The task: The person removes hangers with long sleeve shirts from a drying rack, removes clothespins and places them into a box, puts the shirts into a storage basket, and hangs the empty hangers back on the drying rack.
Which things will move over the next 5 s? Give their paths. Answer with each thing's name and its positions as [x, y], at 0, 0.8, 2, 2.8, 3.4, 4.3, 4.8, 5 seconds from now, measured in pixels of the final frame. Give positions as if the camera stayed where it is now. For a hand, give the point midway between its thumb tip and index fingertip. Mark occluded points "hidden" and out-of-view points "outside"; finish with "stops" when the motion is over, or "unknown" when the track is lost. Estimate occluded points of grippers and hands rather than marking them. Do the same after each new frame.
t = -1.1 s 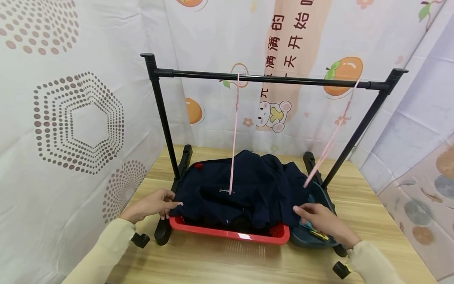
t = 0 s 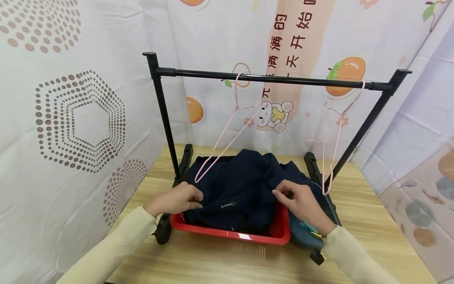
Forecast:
left hand: [194, 208] [189, 202] [186, 165] [208, 205] [204, 203] [203, 166] [201, 163] [203, 161]
right hand: [273, 197] [266, 204] [288, 175] [255, 211] [256, 207] [276, 180] [278, 172] [274, 165]

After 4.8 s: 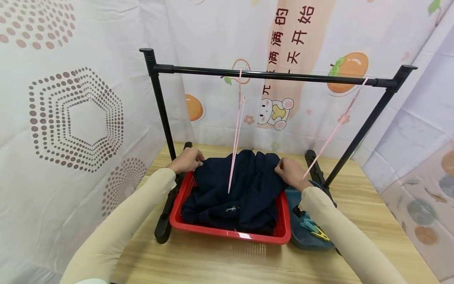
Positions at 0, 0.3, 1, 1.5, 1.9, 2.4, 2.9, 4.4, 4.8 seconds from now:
left hand: [201, 162] [202, 160] [204, 172] [201, 187] [193, 215] [193, 215] [199, 184] [209, 189] [202, 219]
right hand: [279, 170] [275, 163] [275, 148] [265, 171] [264, 223] [268, 214] [276, 185] [256, 194] [249, 220]

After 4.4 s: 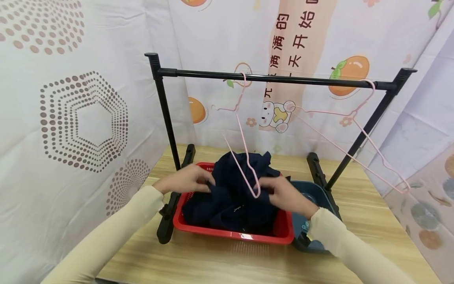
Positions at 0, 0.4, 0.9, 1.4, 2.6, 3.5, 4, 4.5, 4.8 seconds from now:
navy long sleeve shirt: [236, 193] [239, 193] [236, 194] [237, 193] [238, 193] [235, 190] [236, 201] stops
left hand: [211, 189] [204, 219] [216, 184] [224, 166] [214, 176] [207, 165] [195, 214] [193, 219] [194, 213]
right hand: [258, 195] [250, 221] [264, 182] [265, 170] [279, 175] [272, 175] [262, 217] [264, 224] [272, 225]

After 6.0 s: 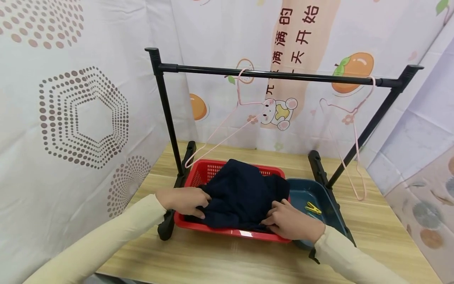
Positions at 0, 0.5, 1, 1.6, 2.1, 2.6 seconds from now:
left hand: [200, 220] [198, 218] [216, 195] [214, 206] [213, 206] unknown
right hand: [264, 229] [267, 218] [243, 187] [242, 193] [267, 189] unknown

